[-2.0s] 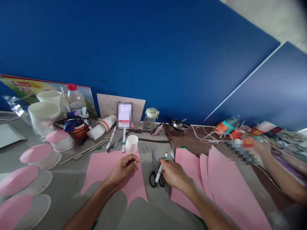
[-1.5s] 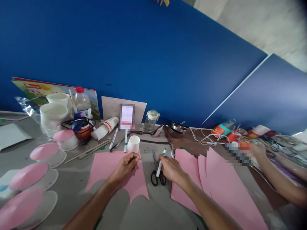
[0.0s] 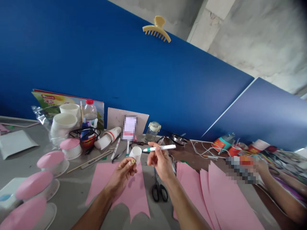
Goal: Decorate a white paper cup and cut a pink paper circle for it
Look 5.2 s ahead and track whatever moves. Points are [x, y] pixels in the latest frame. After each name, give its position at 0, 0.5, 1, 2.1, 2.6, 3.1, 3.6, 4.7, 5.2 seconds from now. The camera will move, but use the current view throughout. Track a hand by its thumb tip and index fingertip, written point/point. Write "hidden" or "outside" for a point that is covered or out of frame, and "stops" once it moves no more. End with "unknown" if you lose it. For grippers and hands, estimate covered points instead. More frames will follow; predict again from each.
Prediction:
white paper cup: [136, 154] [136, 154] [136, 154] [136, 154] [136, 154] [135, 154] [141, 155] [119, 149] [127, 154]
white marker with green band: [159, 148] [153, 154] [151, 156] [149, 159] [157, 150] hidden hidden [150, 155] [150, 155]
pale yellow marker cap: [133, 161] [134, 163] [134, 163] hidden [145, 160] hidden hidden [151, 167] [151, 167]
left hand: [132, 161]/[134, 163] [132, 161]/[133, 163] [133, 161]/[134, 163] [136, 160]/[135, 168] [128, 156]/[130, 162] [130, 162]/[128, 153] [133, 161]/[129, 153] [117, 149]/[120, 148] unknown
right hand: [156, 146]/[146, 146] [149, 151]/[141, 160] [145, 153]/[139, 161] [143, 157]/[136, 164] [155, 146]/[145, 156] [142, 159]/[143, 146] [146, 152]/[147, 143] [127, 172]/[127, 160] [130, 170]/[130, 162]

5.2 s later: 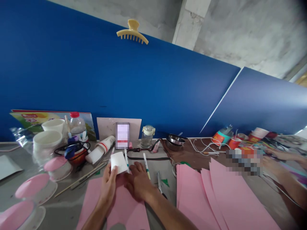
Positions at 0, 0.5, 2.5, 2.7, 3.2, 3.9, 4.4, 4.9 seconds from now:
white paper cup: [121, 166] [130, 170] stops
white marker with pink tip: [109, 160] [109, 160] hidden [123, 157] [139, 168] [140, 169] stops
translucent white marker cap: hidden hidden hidden [132, 147] [146, 156] [146, 156] [145, 158] [141, 159]
right hand: [126, 182]/[125, 174] [134, 169]/[136, 156] [129, 179]/[132, 162] [130, 177]/[134, 160] [136, 165]/[136, 171] [145, 157]/[137, 160] [142, 159]/[137, 168] [139, 166]/[134, 176]

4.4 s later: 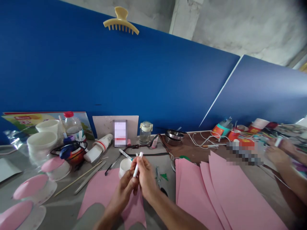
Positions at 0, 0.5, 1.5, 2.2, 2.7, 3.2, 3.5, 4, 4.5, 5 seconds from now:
white paper cup: [125, 168] [125, 168] [125, 168] [125, 168] [125, 168] [124, 171] [119, 168] stops
white marker with pink tip: [137, 166] [135, 168] [123, 188] [117, 180] [139, 158] [138, 160] [144, 157] [138, 165] [143, 170] [141, 173]
translucent white marker cap: [141, 155] [137, 157] [155, 142] hidden hidden hidden [136, 181] [136, 181] hidden hidden
left hand: [136, 177]/[139, 179] [134, 176]/[135, 186] [123, 178]/[127, 183] [116, 170]/[120, 170] [111, 166]/[108, 164] [128, 176]/[125, 160] [120, 167]/[123, 161] [116, 163]/[122, 160] [117, 165]/[119, 159] [117, 164]/[121, 162]
right hand: [138, 156]/[134, 165] [135, 163]/[131, 174] [154, 145]/[150, 144] [126, 188]/[108, 177] [135, 165]/[131, 154] [134, 167]/[134, 155] [147, 158]/[143, 150] [137, 163]/[132, 163] [135, 166]/[132, 171] [133, 170]/[129, 174]

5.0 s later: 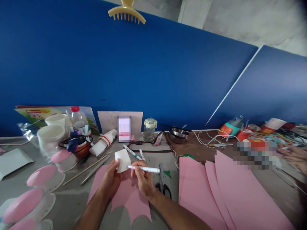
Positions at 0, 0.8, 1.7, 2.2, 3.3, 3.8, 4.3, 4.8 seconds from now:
right hand: [137, 165]/[133, 169] [135, 166]/[132, 168] [135, 165]/[131, 168] [134, 167]/[132, 170] [137, 162]/[134, 165] [136, 165]/[133, 169] [137, 163]/[134, 166] [140, 160]/[136, 164]

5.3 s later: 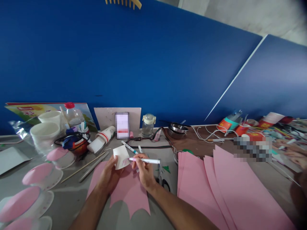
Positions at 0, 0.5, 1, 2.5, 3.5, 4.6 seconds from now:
white marker with pink tip: [144, 160] [144, 162] [145, 160] [146, 159] [147, 158] [141, 170]
right hand: [138, 157]/[134, 160] [135, 159]/[133, 164] [138, 156]/[135, 160] [138, 155]/[136, 159] [140, 155]/[137, 159] [132, 167]/[127, 167]

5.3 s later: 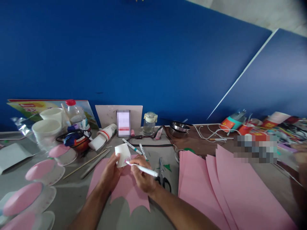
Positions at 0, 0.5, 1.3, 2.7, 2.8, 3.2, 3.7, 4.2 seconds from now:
white marker with pink tip: [142, 169] [143, 168] [142, 167] [145, 163] [145, 163] [144, 164] [140, 171] [142, 167]
right hand: [133, 165]/[128, 165] [134, 165]/[129, 166] [134, 164]/[130, 168] [140, 159]/[133, 155] [139, 159]/[133, 156] [139, 161]/[133, 160] [132, 169]/[127, 167] [135, 163]/[130, 162]

